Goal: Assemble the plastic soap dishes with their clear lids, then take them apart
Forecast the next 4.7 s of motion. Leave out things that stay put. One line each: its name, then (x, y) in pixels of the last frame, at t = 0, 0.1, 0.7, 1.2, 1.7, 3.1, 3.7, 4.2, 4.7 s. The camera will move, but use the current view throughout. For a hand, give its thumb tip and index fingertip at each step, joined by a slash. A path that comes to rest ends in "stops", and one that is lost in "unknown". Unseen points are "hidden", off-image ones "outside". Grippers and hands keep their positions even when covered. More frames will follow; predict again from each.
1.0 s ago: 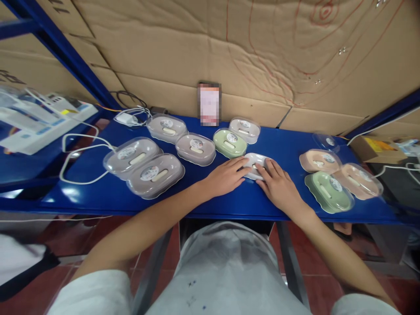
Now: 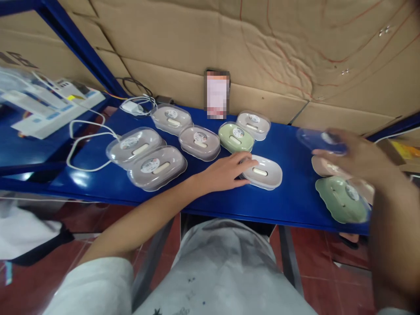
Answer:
lavender soap tray: (262, 172) (262, 172) (260, 172) (263, 171) (261, 174) (263, 173) (262, 173) (260, 165) (263, 161)
clear lid with sticker: (322, 142) (285, 156) (261, 168) (264, 168) (266, 172) (268, 167) (268, 154) (286, 147) (286, 147)
cream soap dish base: hidden hidden hidden hidden hidden hidden (259, 194) (262, 191) (264, 183)
green soap tray: (341, 200) (341, 200) (341, 200) (341, 200) (313, 185) (298, 127) stops
clear lid with sticker: (347, 196) (347, 196) (347, 196) (347, 196) (311, 178) hidden hidden hidden hidden
cream soap dish base: hidden hidden hidden hidden hidden (284, 164) (293, 161) (286, 161) (291, 164)
clear lid with sticker: (342, 163) (342, 163) (342, 163) (342, 163) (342, 163) (342, 163) (342, 163) (342, 163) (331, 161)
left hand: (248, 180)/(257, 166) (249, 180)/(261, 161) (250, 178)/(260, 166) (250, 179)/(262, 165) (252, 183)/(257, 169) (255, 184)/(256, 178) (258, 187)/(259, 180) (258, 191)/(253, 183) (254, 178)/(252, 177)
right hand: (305, 156)/(315, 133) (286, 171)/(291, 143) (261, 185)/(264, 158) (265, 185)/(271, 158) (303, 189)/(310, 169) (283, 164)/(280, 162) (273, 174)/(269, 156) (301, 166)/(291, 158) (332, 160)/(329, 152)

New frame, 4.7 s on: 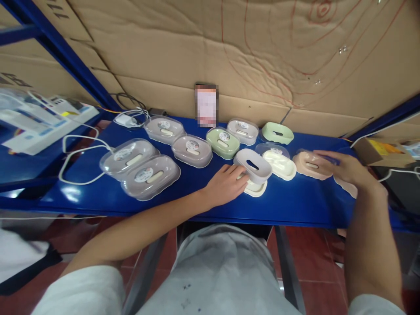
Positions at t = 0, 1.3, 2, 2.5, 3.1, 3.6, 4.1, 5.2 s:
peach soap tray: (314, 164) (307, 134) stops
peach soap tray: (346, 185) (346, 185) (346, 185) (338, 187) (306, 147) (313, 146) stops
clear lid with sticker: hidden (354, 180) (330, 152) (337, 159) stops
lavender soap tray: (243, 132) (243, 132) (243, 132) (243, 132) (243, 132) (243, 132) (242, 132) (265, 131)
left hand: (245, 182)/(243, 180) (243, 189)/(242, 185) (243, 188)/(241, 186) (243, 190)/(241, 188) (243, 190)/(246, 186) (242, 187)/(241, 186) (234, 167)/(235, 168) (212, 141)/(213, 140)
right hand: (316, 160)/(314, 153) (345, 182)/(348, 169) (340, 148)/(343, 142) (336, 190)/(333, 188) (288, 147)/(285, 136) (253, 126)/(251, 119) (242, 140)/(241, 136) (229, 143)/(229, 129)

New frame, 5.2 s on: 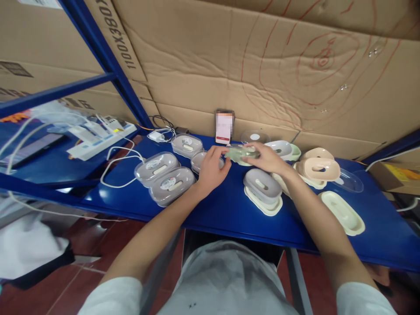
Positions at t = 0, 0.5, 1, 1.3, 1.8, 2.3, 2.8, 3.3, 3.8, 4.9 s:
green soap tray: (240, 156) (241, 158) (244, 164) (243, 162) (245, 161) (249, 157) (285, 142) stops
clear lid with sticker: (240, 151) (245, 153) (268, 151) (283, 150) (283, 150) (283, 150) hidden hidden hidden hidden
cream soap dish base: hidden hidden hidden hidden hidden (244, 167) (247, 165) (244, 155) (247, 147) (239, 151)
lavender soap tray: (199, 163) (199, 163) (199, 163) (199, 163) (199, 163) (199, 163) (199, 163) (199, 163) (199, 163) (222, 178)
clear lid with sticker: (200, 159) (200, 159) (200, 159) (200, 159) (200, 159) (200, 159) (200, 159) (200, 159) (200, 159) (223, 166)
left hand: (228, 157)/(229, 157) (242, 162)/(244, 153) (246, 169)/(246, 157) (246, 169)/(247, 161) (247, 171)/(244, 159) (248, 171)/(238, 160) (246, 171)/(241, 159) (248, 176)/(247, 159) (252, 184)/(254, 162) (222, 168)/(226, 159)
right hand: (243, 159)/(243, 147) (258, 162)/(254, 148) unknown

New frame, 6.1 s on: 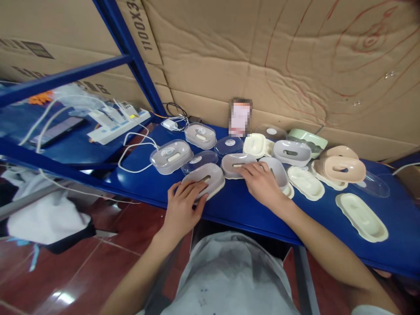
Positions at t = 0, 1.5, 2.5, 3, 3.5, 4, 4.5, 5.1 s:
lavender soap tray: (276, 171) (276, 171) (276, 171) (276, 171) (276, 171) (276, 171) (276, 171) (291, 187)
lavender soap tray: (201, 136) (196, 134) (218, 134) stops
lavender soap tray: (171, 157) (177, 155) (173, 138) (184, 137) (193, 151) stops
clear lid with sticker: (169, 151) (174, 149) hidden hidden (180, 150) (182, 145) stops
cream soap dish base: hidden hidden (177, 148) (186, 148) (258, 157) (257, 146) stops
left hand: (206, 193)/(210, 186) (181, 165)/(176, 152) unknown
right hand: (247, 177)/(235, 171) (197, 143)/(197, 142) (191, 144)/(178, 137) (204, 139)/(198, 142) (266, 173)/(260, 169) (240, 178)/(236, 168) (252, 172)/(242, 162) (309, 208)/(304, 199)

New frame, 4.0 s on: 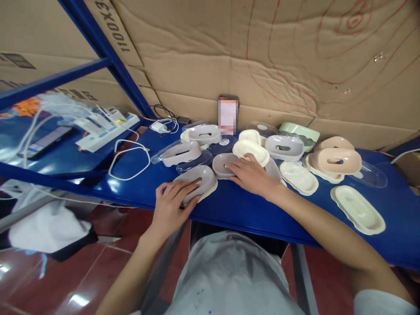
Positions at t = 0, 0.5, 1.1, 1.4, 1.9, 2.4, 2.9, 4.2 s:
lavender soap tray: (273, 171) (273, 171) (283, 183) (288, 188) (253, 203) (255, 203) (254, 203) hidden
clear lid with sticker: hidden hidden hidden hidden hidden (286, 167) (257, 199) hidden
cream soap dish base: (299, 178) (299, 178) (299, 178) (299, 178) (299, 178) (294, 178) (296, 186) (296, 186)
lavender soap tray: (226, 165) (229, 159) stops
left hand: (198, 195)/(199, 186) (197, 196)/(198, 183) (233, 213)/(246, 202) (260, 210)/(271, 209) (245, 220)/(251, 206) (242, 218)/(250, 202) (243, 218)/(247, 193) (242, 216)/(250, 198)
right hand: (230, 177)/(226, 167) (242, 170)/(231, 160) (299, 204)/(295, 194) (297, 212)/(297, 198) (272, 222)/(262, 207) (298, 180)/(298, 167) (266, 221)/(264, 207) unknown

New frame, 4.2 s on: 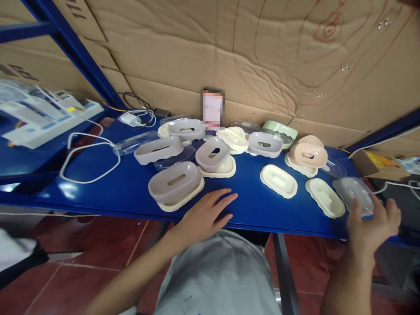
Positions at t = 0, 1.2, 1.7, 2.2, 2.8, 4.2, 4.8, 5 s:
cream soap dish base: (279, 181) (241, 211) hidden hidden hidden hidden hidden hidden
lavender soap tray: (265, 144) (242, 193) (242, 194) (242, 194) (240, 198) (239, 204) (236, 199) (236, 199)
green soap tray: (280, 131) (280, 131) (280, 131) (280, 131) (299, 199) (300, 206) (272, 183) (274, 189)
left hand: (229, 213)/(237, 195) (220, 213)/(230, 189) unknown

